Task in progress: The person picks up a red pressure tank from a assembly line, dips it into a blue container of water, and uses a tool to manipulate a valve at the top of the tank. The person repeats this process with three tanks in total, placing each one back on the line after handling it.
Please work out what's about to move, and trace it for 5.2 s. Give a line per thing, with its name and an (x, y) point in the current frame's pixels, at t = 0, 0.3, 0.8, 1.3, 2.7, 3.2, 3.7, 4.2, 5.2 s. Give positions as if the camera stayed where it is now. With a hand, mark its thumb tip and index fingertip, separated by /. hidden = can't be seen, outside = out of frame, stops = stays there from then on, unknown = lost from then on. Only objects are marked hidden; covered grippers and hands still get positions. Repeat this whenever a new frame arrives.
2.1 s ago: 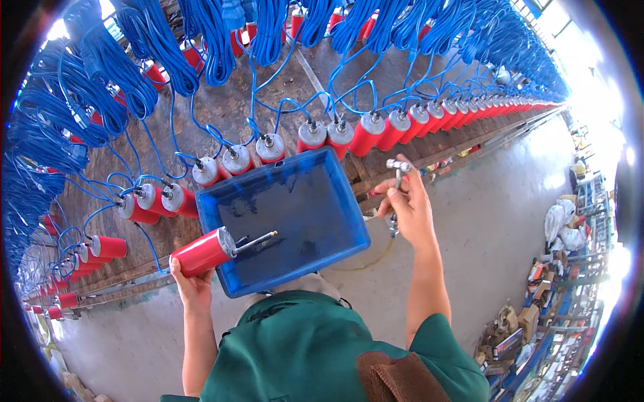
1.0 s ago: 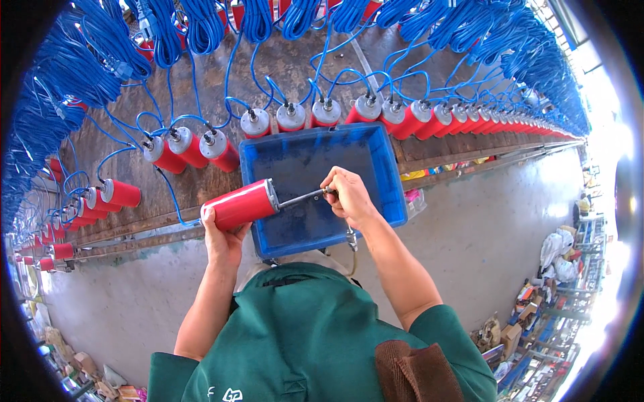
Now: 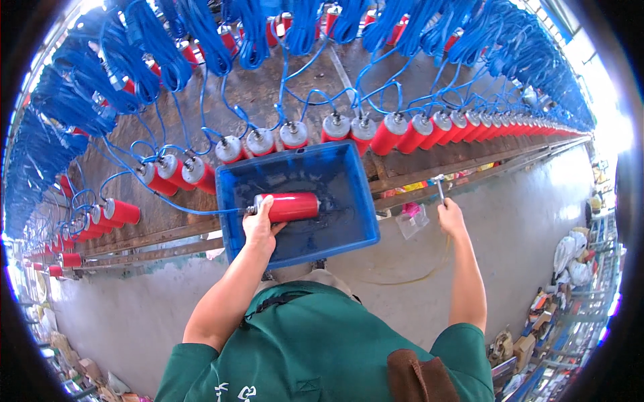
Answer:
metal T-handle valve stem tool: (337, 209) (332, 208) (325, 230) stops
metal air chuck with yellow hose: (442, 193) (418, 177) (400, 164) (403, 171) stops
left hand: (270, 195)/(265, 198) (262, 197)/(265, 205) (270, 226)/(267, 221) (288, 256)/(285, 239) (284, 262)/(283, 239) (283, 260)/(282, 237) unknown
right hand: (440, 206)/(440, 207) (422, 191)/(426, 182) (406, 184)/(402, 166) (393, 209)/(393, 198) unknown

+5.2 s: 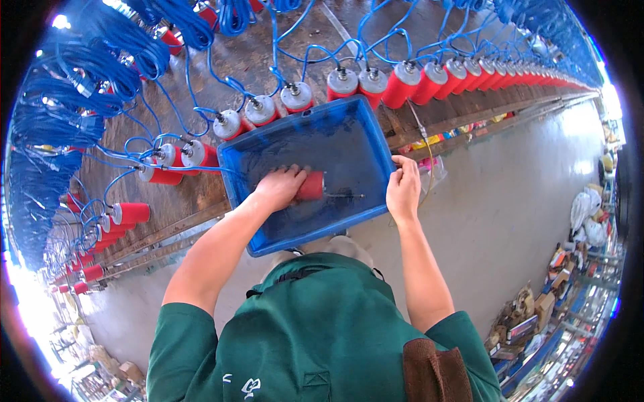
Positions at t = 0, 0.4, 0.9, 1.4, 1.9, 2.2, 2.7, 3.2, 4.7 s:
red cylindrical tank with blue cord: (300, 186) (299, 186) (276, 187) (248, 198) (246, 202) (244, 201) (249, 201) (243, 206) (239, 207)
metal T-handle valve stem tool: (344, 195) (341, 190) (325, 198) (308, 186) (299, 190) (309, 182) (313, 184) (296, 193) (281, 204)
left hand: (294, 200)/(307, 169) (290, 202)/(315, 163) (268, 199)/(292, 169) (247, 216)/(261, 175) (250, 224)/(252, 180) (247, 223)/(253, 176) (250, 223)/(256, 175) (244, 227)/(250, 180) (241, 224)/(251, 182)
right hand: (400, 170)/(396, 158) (397, 169)/(396, 158) (333, 183)/(341, 175) (315, 175)/(317, 192) (312, 189)/(302, 184) (323, 182)/(312, 171) (318, 191)/(330, 186) (311, 196)/(297, 180) (283, 211)/(288, 199)

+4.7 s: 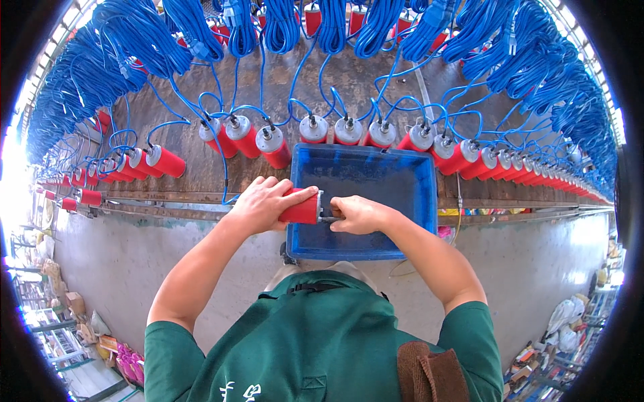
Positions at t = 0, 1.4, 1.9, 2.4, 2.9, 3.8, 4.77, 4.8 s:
red cylindrical tank with blue cord: (292, 205) (295, 205) (295, 208) (191, 168) (195, 163) (186, 158) stops
metal T-handle valve stem tool: (331, 218) (338, 205) (336, 209) (387, 217) (378, 222) (399, 238) stops
left hand: (286, 222)/(315, 188) (284, 222)/(272, 182) (268, 198)/(273, 195) (198, 165)/(178, 150) (200, 161)/(182, 146) (225, 159)/(220, 154) (232, 149)/(214, 131) (231, 152)/(212, 135)
right hand: (331, 224)/(336, 216) (316, 214)/(321, 197) (315, 227)/(325, 197) (371, 215)/(376, 210) (364, 221)/(368, 219) (399, 231)/(394, 235) (395, 256)/(397, 246) (396, 255)/(399, 245)

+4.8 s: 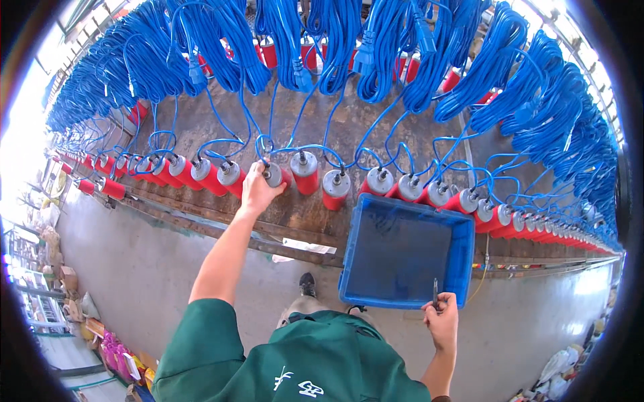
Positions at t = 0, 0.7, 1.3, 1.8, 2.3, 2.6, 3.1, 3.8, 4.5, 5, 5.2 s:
red cylindrical tank with blue cord: (274, 177) (331, 258) (337, 257) (335, 256) (336, 258) (337, 257) (337, 258) (338, 258) (346, 257) stops
metal T-handle valve stem tool: (436, 293) (413, 284) (397, 264) (393, 257) (396, 256) (394, 254) (395, 257) (395, 258) stops
left hand: (285, 183)/(268, 161) (305, 246)/(308, 240) (313, 241)/(318, 238) (310, 239)/(317, 237) (313, 241)/(316, 236) (314, 241)/(318, 237) (315, 241)/(318, 237) (314, 242)/(321, 240) (322, 241)/(325, 239) (326, 242)/(328, 239) (327, 241)/(326, 238)
right hand: (430, 306)/(434, 297) (427, 287)/(424, 281) (413, 271)/(410, 266) (411, 261)/(406, 258) (417, 254)/(412, 268) (415, 252)/(411, 270) (418, 251)/(415, 274) (414, 264)/(412, 258) (410, 270)/(412, 259) (409, 272)/(417, 244) (417, 253)/(410, 260)

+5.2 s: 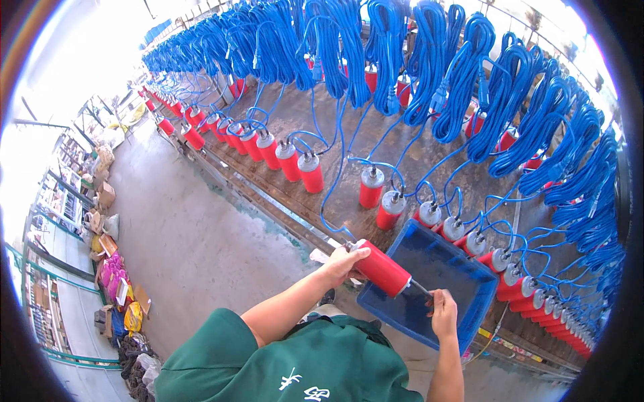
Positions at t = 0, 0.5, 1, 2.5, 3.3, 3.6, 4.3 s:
red cylindrical tank with blue cord: (381, 268) (383, 268) (371, 267) (365, 261) stops
metal T-handle valve stem tool: (423, 288) (424, 287) (415, 285) (412, 279) stops
left hand: (367, 247)/(366, 247) (369, 248)/(369, 249) (360, 248)/(363, 249) (353, 240)/(357, 242) stops
right hand: (438, 289)/(430, 296) (434, 292)/(435, 296) (432, 289)/(429, 288) (428, 280)/(419, 286) (426, 276)/(417, 280) (429, 281)/(423, 283) (426, 282)/(423, 279)

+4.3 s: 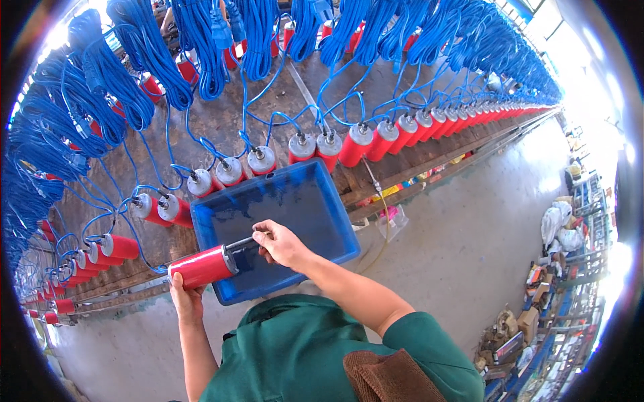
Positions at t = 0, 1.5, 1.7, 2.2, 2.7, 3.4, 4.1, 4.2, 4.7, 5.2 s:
red cylindrical tank with blue cord: (202, 268) (201, 266) (202, 266) (202, 265) (201, 266) (214, 257) (257, 241) stops
metal T-handle valve stem tool: (243, 243) (243, 238) (244, 238) (242, 237) (241, 236) (254, 233) (302, 224) (303, 221) (303, 228) (303, 228)
metal air chuck with yellow hose: (373, 179) (315, 233) (299, 248) (288, 253) (286, 254) (404, 204) (392, 180) (381, 175) (375, 175) (371, 179)
left hand: (173, 272)/(183, 260) (172, 268)/(187, 259) (173, 267)/(188, 258) (174, 265)/(186, 257) (175, 266)/(186, 258) (199, 258)/(189, 251) (236, 239)/(235, 240) (233, 247)/(233, 246) (253, 264)/(245, 253) (247, 270)/(244, 275)
right hand: (254, 234)/(254, 232) (296, 216)/(298, 218) (281, 217)/(276, 220) (273, 221)/(267, 223) (270, 217)/(266, 222) (390, 220)/(392, 231) (406, 202)/(402, 187) (396, 196)/(391, 180) (380, 193)/(385, 177) (354, 219)/(358, 206)

